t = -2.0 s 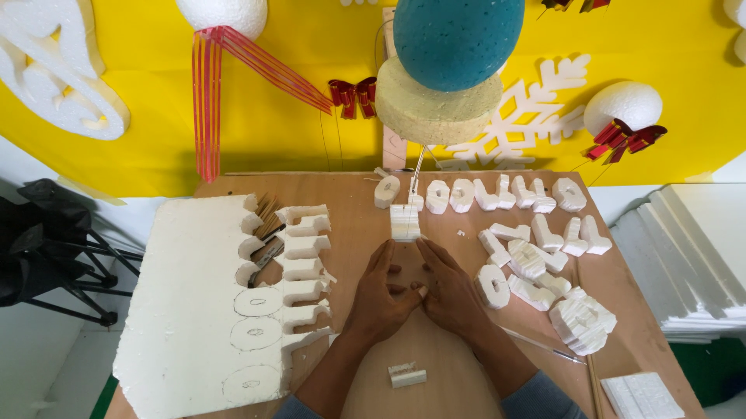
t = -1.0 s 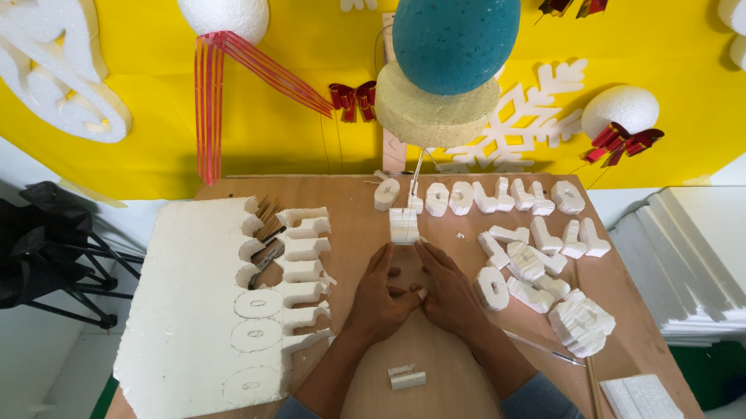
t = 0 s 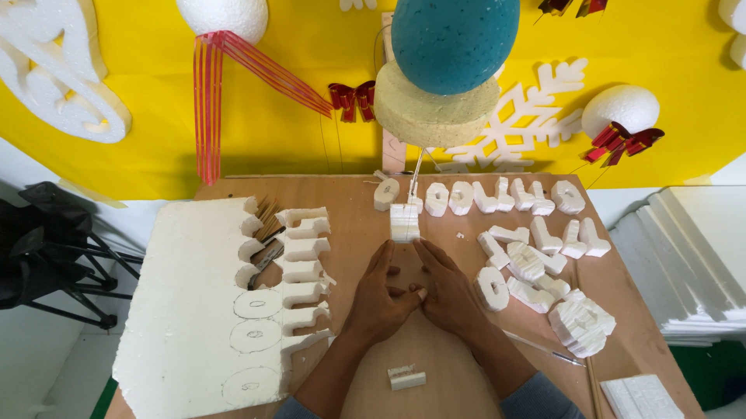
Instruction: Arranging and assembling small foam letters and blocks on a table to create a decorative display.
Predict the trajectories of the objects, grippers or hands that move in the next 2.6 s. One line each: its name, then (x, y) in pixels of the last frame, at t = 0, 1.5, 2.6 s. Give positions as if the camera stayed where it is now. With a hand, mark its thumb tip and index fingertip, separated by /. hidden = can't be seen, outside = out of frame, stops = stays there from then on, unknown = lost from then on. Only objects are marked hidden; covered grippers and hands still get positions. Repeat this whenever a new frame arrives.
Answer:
left hand: (423, 292)/(390, 243) (423, 292)/(389, 245) (408, 279)/(385, 236)
right hand: (411, 287)/(414, 242) (409, 287)/(414, 245) (423, 266)/(420, 231)

